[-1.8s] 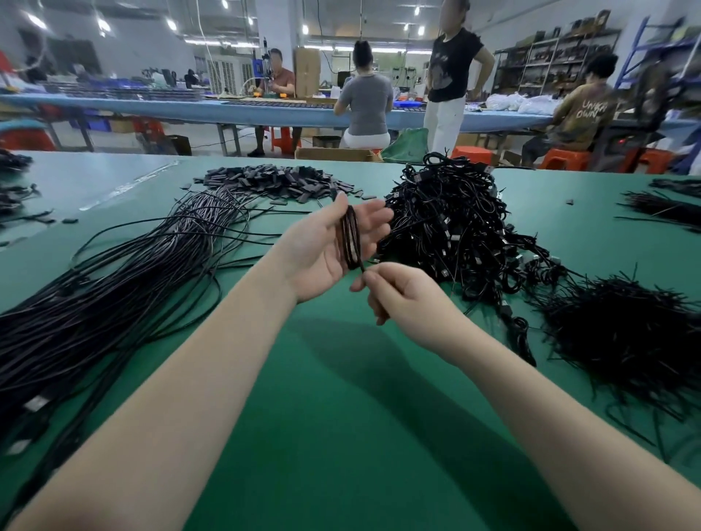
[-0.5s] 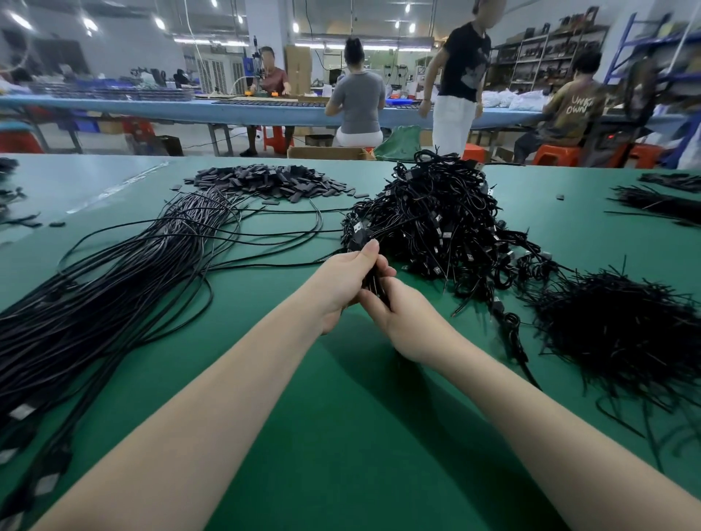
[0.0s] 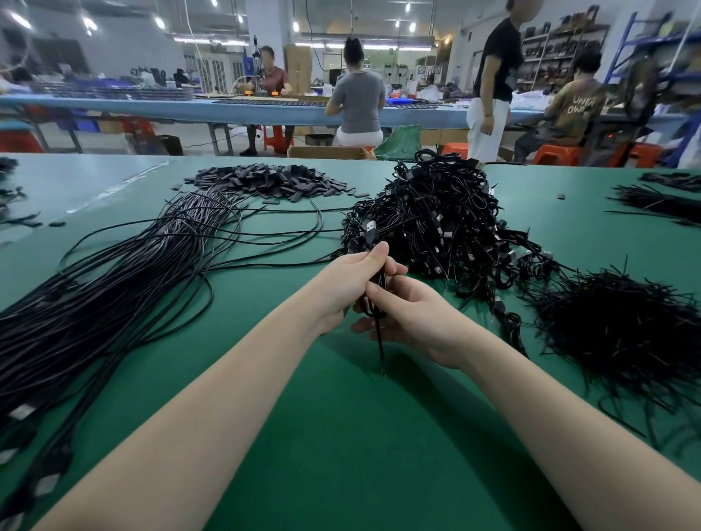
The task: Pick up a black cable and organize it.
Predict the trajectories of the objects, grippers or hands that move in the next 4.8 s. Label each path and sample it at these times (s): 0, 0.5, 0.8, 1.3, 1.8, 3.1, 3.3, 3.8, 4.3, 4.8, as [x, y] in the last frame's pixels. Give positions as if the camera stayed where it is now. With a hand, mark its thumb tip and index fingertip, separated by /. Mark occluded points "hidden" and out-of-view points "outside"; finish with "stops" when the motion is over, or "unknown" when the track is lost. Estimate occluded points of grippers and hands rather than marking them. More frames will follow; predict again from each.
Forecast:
black USB cable: [376, 293] [376, 281] [384, 270] [394, 285] [366, 287] [359, 296] [362, 296] [408, 316] [339, 265] [347, 266]
black twist tie: hidden hidden hidden hidden hidden [356, 280] [366, 307] [392, 297] [355, 279] [355, 280]
left hand: [389, 241]/[392, 273] [379, 250]/[403, 276] [384, 248]/[402, 272] [379, 294]/[383, 276] [357, 293]/[342, 309] [367, 298]/[356, 305] [369, 299]/[356, 308] [390, 325]/[370, 329] [341, 273]/[350, 280] [346, 276]/[360, 281]
right hand: [362, 284]/[355, 286] [364, 292]/[371, 302] [385, 279]/[387, 291] [380, 285]/[391, 305] [525, 304]/[511, 271] [360, 287]/[359, 286] [361, 284]/[359, 285] [377, 276]/[390, 287] [365, 275]/[364, 283] [351, 287]/[351, 291]

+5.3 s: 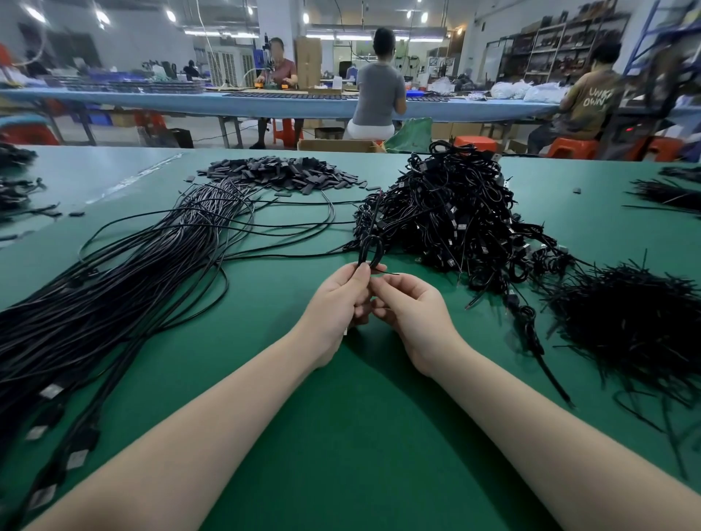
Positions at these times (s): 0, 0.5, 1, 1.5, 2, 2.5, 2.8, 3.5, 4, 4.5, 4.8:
black USB cable: [369, 256] [367, 257] [378, 264] [382, 268] [362, 272] [366, 284] [381, 284] [374, 272] [369, 264] [383, 287] [373, 270]
black twist tie: [378, 275] [372, 277] [374, 274] [379, 283] [374, 275] [377, 273] [387, 279] [381, 268] [378, 260] [390, 269] [389, 261]
left hand: [366, 265]/[385, 271] [358, 263]/[378, 269] [368, 270]/[385, 272] [370, 274]/[374, 292] [370, 275]/[359, 293] [352, 271]/[390, 263] [376, 286]/[386, 269] [367, 284]/[391, 264] [375, 258]/[382, 251] [389, 265]/[380, 227] [367, 270]/[397, 252]
right hand: [368, 283]/[370, 288] [374, 281]/[374, 286] [375, 273]/[366, 288] [385, 277]/[393, 291] [398, 281]/[395, 285] [383, 276]/[379, 281] [387, 280]/[377, 284] [391, 270]/[381, 270] [404, 272]/[393, 265] [404, 268]/[402, 273] [405, 266]/[401, 269]

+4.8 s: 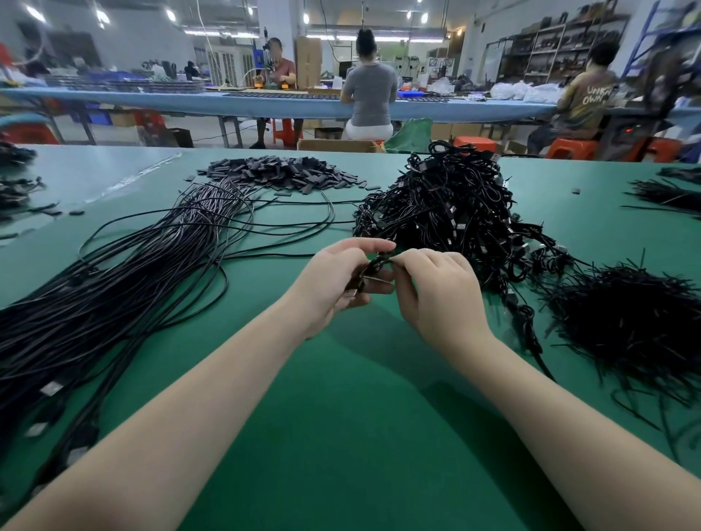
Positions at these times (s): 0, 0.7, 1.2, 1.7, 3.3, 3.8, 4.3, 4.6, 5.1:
black USB cable: [372, 268] [380, 286] [365, 272] [443, 137] hidden hidden hidden hidden hidden
black USB cable: hidden hidden hidden hidden [48, 282] [164, 224] [348, 132] [328, 288] [382, 266]
black twist tie: [388, 259] [387, 269] [372, 273] hidden hidden hidden hidden hidden hidden
left hand: [366, 268]/[396, 250] [383, 262]/[371, 234] [354, 265]/[358, 273] [357, 281]/[362, 284] [41, 287]/[15, 295] unknown
right hand: [404, 264]/[400, 267] [408, 270]/[408, 280] [381, 286]/[375, 273] [438, 67]/[448, 51] [365, 299]/[362, 291] [366, 299]/[362, 292] [404, 250]/[404, 224] [425, 254]/[439, 210] [425, 264]/[421, 263]

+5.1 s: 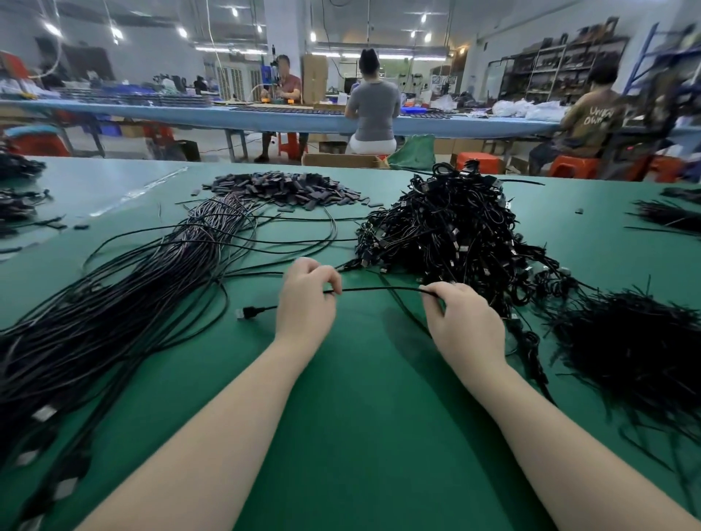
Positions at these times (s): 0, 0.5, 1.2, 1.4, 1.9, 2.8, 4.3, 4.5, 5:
black USB cable: [383, 288] [382, 275] [347, 297] [379, 274] [324, 263] [328, 244] [373, 275] [382, 267] [406, 272]
left hand: [323, 294]/[340, 289] [301, 249]/[321, 258] [250, 187]/[248, 197] [362, 267]/[370, 321] [306, 145]/[322, 178] [323, 210]/[361, 227] [382, 235]/[388, 261] [391, 236]/[402, 256] [390, 257]/[393, 262]
right hand: [427, 288]/[423, 286] [413, 290]/[413, 296] [383, 318]/[384, 332] [405, 260]/[407, 287] [378, 299]/[379, 325] [364, 272]/[347, 296] [371, 273]/[363, 286] [362, 280]/[374, 295] [404, 289]/[414, 315]

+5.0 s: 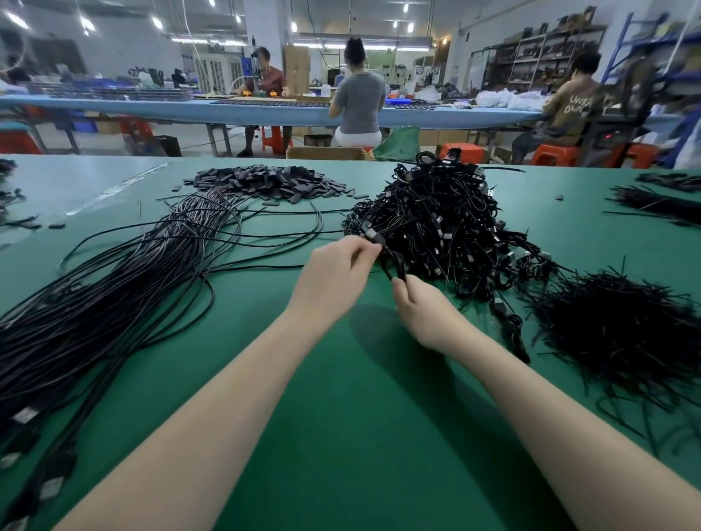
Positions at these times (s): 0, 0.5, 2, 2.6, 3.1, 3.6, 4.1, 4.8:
black USB cable: [392, 261] [395, 288] [351, 269] [392, 289] [398, 296] [372, 265] [365, 264] [374, 266]
black twist tie: hidden hidden [518, 285] [395, 293] [395, 305] [382, 273] [370, 277] [376, 279]
left hand: [376, 246]/[379, 251] [387, 284]/[383, 270] [345, 275]/[333, 300] [398, 293]/[383, 308] [398, 300]/[377, 312] [373, 271]/[374, 278] [366, 273]/[362, 289] [369, 277]/[381, 285]
right hand: [391, 277]/[401, 303] [389, 287]/[412, 302] [514, 284]/[519, 286] [393, 263]/[393, 261] [387, 278]/[387, 279] [381, 275]/[382, 275] [370, 279]/[371, 289] [373, 283]/[372, 289]

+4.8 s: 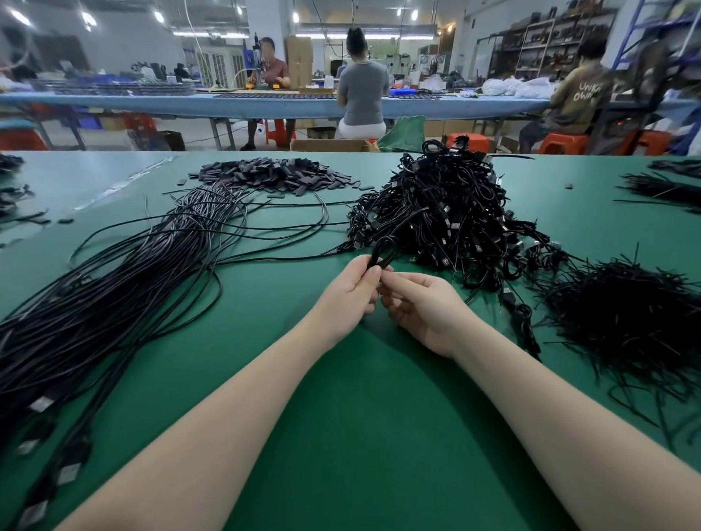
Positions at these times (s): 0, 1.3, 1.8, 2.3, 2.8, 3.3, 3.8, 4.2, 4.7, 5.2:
black USB cable: [379, 256] [379, 284] [359, 269] [389, 259] [383, 276] [382, 275] [374, 266] [383, 261] [369, 266] [357, 237]
black twist tie: [381, 269] [385, 274] [374, 266] [393, 267] [390, 266] [391, 268] [386, 268] [385, 270] [378, 263] [370, 243]
left hand: [374, 268]/[387, 275] [370, 284]/[389, 266] [377, 259]/[375, 255] [386, 274]/[391, 263] [368, 278]/[401, 263] [383, 269]/[386, 261] [373, 265]/[395, 257] [382, 262]/[385, 256] [376, 264]/[376, 272] [343, 265]/[355, 256]
right hand: [378, 273]/[377, 280] [389, 276]/[383, 277] [392, 269]/[389, 271] [399, 273]/[391, 274] [400, 272]/[396, 270] [401, 271]/[395, 273] [396, 275]/[389, 273] [394, 274]/[383, 271] [395, 266]/[388, 262] [383, 256]/[380, 251]

